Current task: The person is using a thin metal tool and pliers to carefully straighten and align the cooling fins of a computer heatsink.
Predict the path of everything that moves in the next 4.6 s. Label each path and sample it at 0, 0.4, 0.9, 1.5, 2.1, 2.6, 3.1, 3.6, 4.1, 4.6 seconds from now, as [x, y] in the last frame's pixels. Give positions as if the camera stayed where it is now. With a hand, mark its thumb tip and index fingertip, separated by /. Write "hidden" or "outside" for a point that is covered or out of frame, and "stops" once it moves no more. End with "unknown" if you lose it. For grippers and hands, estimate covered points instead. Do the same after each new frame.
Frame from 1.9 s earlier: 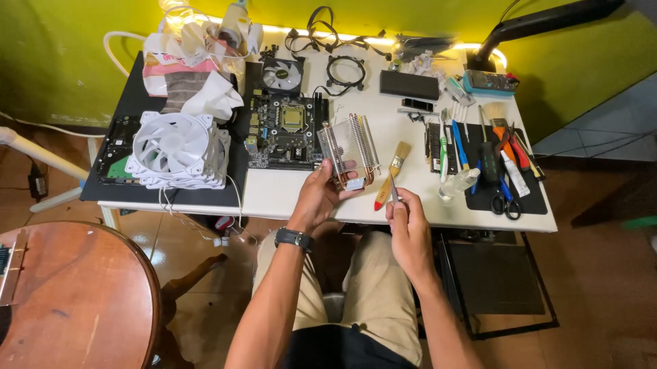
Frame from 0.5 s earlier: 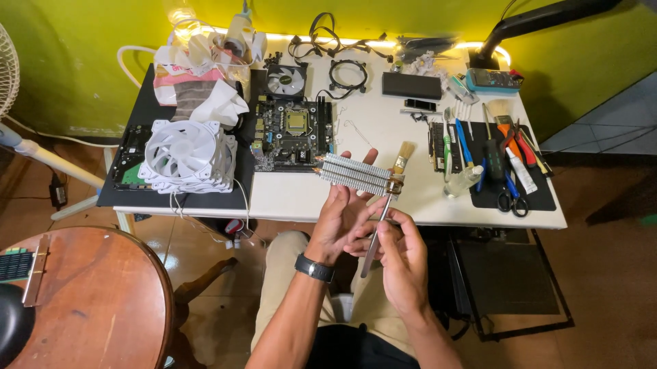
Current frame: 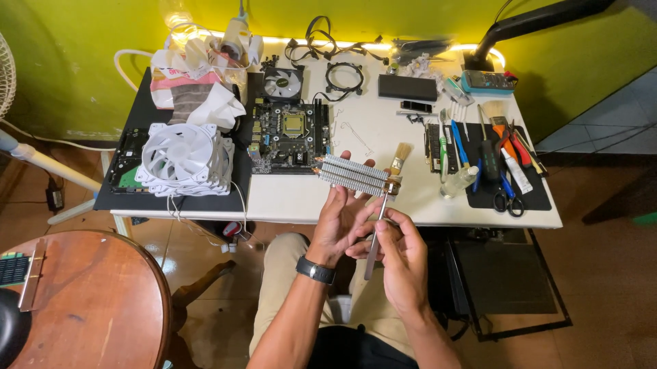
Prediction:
silver finned heatsink: [355, 175] [361, 176] [362, 178] [358, 178] [358, 177] [357, 177] [358, 172] [362, 175] [377, 167] [381, 162]
thin metal tweezers: [376, 238] [377, 239] [379, 238] [378, 238] [376, 232] [379, 233] [389, 224] [410, 203] [409, 212] [418, 208]
left hand: [342, 187]/[346, 156] [349, 189]/[343, 155] [352, 190]/[346, 157] [359, 187]/[344, 169] [363, 185]/[341, 181] [362, 184]/[336, 177] [360, 176]/[338, 171] [360, 171]/[342, 170] [366, 188]/[360, 161] [360, 190]/[350, 154]
right hand: [380, 225]/[374, 209] [383, 224]/[376, 212] [383, 224]/[378, 209] [381, 222]/[376, 213] [379, 220]/[371, 212] [381, 217]/[372, 207] [389, 218]/[381, 209] [380, 206]/[395, 181] [400, 198]/[396, 195] [407, 200]/[411, 188]

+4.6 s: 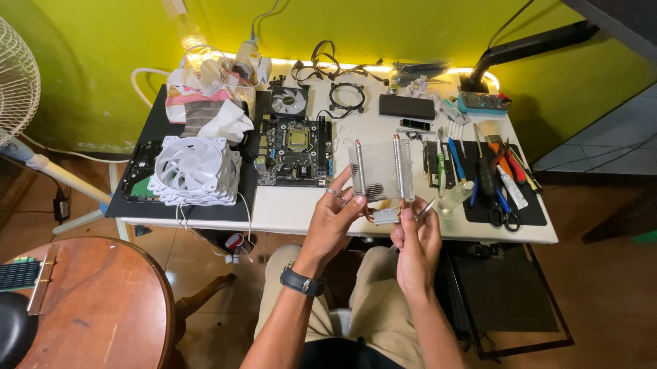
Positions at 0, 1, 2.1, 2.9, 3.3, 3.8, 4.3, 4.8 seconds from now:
silver finned heatsink: [382, 174] [382, 177] [400, 178] [447, 186] [463, 195] [463, 196] [461, 193] [460, 187]
thin metal tweezers: [417, 218] [422, 228] [438, 233] [483, 242] [509, 253] [519, 265] [495, 264] [529, 266]
left hand: [362, 200]/[353, 167] [352, 200]/[346, 168] [366, 201]/[360, 171] [431, 220]/[419, 161] [440, 226]/[429, 172] [446, 227]/[434, 174] [439, 221]/[427, 171] [431, 215]/[428, 171]
right hand: [406, 211]/[410, 200] [404, 208]/[409, 207] [426, 212]/[426, 212] [469, 222]/[471, 221] [491, 237]/[525, 231] [521, 263]/[526, 260] [501, 266]/[510, 242] [507, 262]/[490, 257]

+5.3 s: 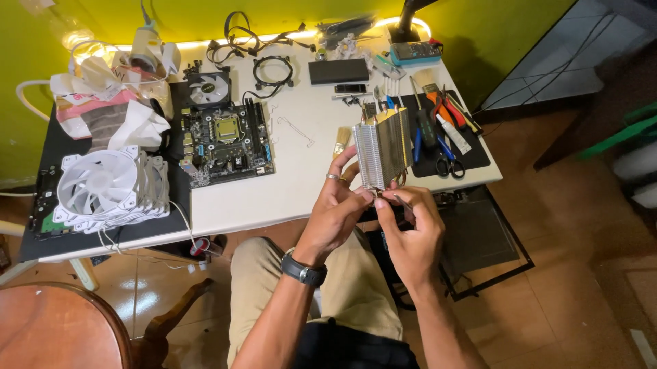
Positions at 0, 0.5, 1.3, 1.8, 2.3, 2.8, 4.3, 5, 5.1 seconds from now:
silver finned heatsink: [383, 152] [395, 154] [438, 165] [432, 165] [425, 163] [413, 159] [267, 146] [296, 154] [298, 155]
thin metal tweezers: [408, 212] [422, 211] [461, 227] [456, 228] [464, 221] [494, 219] [355, 152] [353, 165] [353, 165]
left hand: [369, 197]/[355, 148] [385, 200]/[372, 149] [428, 210]/[418, 159] [424, 207]/[412, 155] [416, 203]/[406, 156] [403, 196]/[392, 148] [280, 184]/[255, 153] [303, 192]/[283, 162] [305, 192]/[286, 161]
right hand: [379, 200]/[385, 195] [397, 193]/[407, 189] [436, 205]/[436, 203] [429, 207]/[430, 202] [444, 207]/[437, 200] [501, 216]/[473, 208] [363, 179]/[359, 159] [429, 108]/[450, 110] [432, 111]/[451, 111]

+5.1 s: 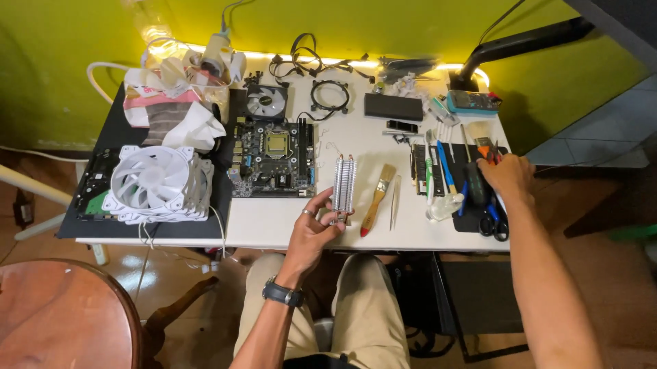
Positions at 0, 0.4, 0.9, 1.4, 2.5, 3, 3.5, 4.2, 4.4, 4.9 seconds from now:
silver finned heatsink: [344, 188] [349, 184] [371, 182] [382, 189] [380, 189] [381, 189] [382, 190] [384, 194] [375, 188] [382, 186]
red-handled pliers: [497, 154] [535, 132] [425, 236] [413, 234] [414, 234] [414, 235] [413, 238] [414, 239] [417, 243] [425, 253]
left hand: [343, 226]/[329, 190] [347, 225]/[337, 186] [365, 231]/[354, 184] [366, 237]/[360, 190] [369, 237]/[360, 189] [369, 239]/[361, 188] [367, 237]/[361, 190] [369, 244]/[364, 193] [365, 234]/[356, 188] [343, 224]/[355, 185]
right hand: [479, 163]/[498, 166] [524, 141]/[529, 138] [422, 239]/[412, 227] [410, 238]/[402, 227] [408, 236]/[402, 225] [409, 238]/[400, 231] [406, 243]/[400, 232] [406, 244]/[402, 231] [408, 246]/[403, 235] [426, 256]/[411, 259]

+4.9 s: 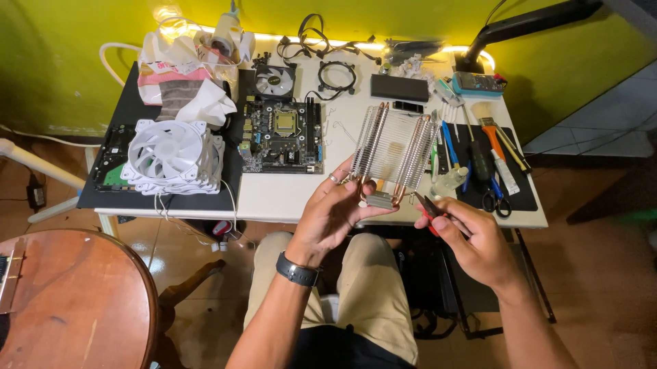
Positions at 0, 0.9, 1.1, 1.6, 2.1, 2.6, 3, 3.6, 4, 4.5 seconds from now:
silver finned heatsink: [392, 153] [393, 146] [390, 146] [401, 153] [407, 156] [413, 161] [409, 158] [393, 154] [377, 156] [371, 195]
red-handled pliers: [433, 215] [435, 190] [430, 187] [428, 209] [431, 212] [432, 216] [430, 217] [434, 202] [419, 187] [417, 182]
left hand: [354, 187]/[366, 154] [391, 199]/[375, 150] [387, 199]/[368, 150] [386, 208]/[377, 156] [389, 211]/[382, 161] [393, 215]/[388, 162] [392, 213]/[385, 161] [395, 208]/[372, 157] [393, 209]/[373, 163] [370, 212]/[358, 168]
right hand: [434, 218]/[419, 222] [407, 200]/[414, 190] [413, 197]/[409, 193] [410, 210]/[412, 193] [409, 211]/[412, 196] [410, 214]/[412, 201] [410, 217]/[414, 200] [408, 216]/[418, 200] [390, 195]/[406, 178] [409, 199]/[402, 176]

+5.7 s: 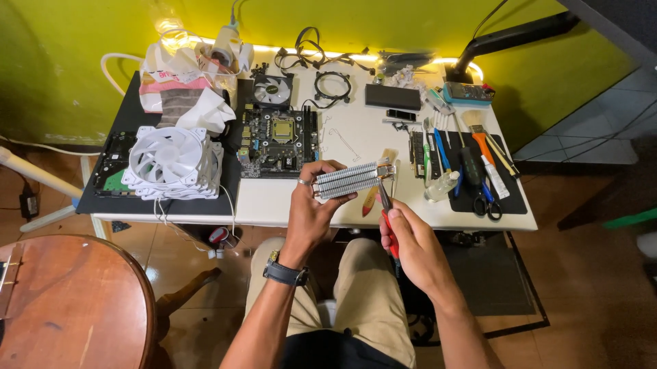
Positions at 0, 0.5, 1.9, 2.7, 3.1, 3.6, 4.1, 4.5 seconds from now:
silver finned heatsink: [350, 181] [351, 186] [353, 191] [351, 188] [355, 193] [354, 197] [354, 192] [355, 188]
red-handled pliers: [388, 216] [388, 220] [385, 231] [392, 224] [391, 224] [394, 232] [391, 233] [392, 221]
left hand: [354, 194]/[331, 171] [357, 201]/[337, 176] [354, 207]/[338, 181] [352, 206]/[335, 177] [352, 207]/[339, 183] [341, 211]/[338, 191] [356, 209]/[336, 183] [356, 203]/[336, 174]
right hand: [394, 213]/[373, 205] [394, 216]/[373, 206] [397, 225]/[372, 216] [396, 226]/[378, 217] [396, 225]/[377, 213] [398, 226]/[376, 214] [400, 230]/[378, 213] [396, 228]/[383, 208]

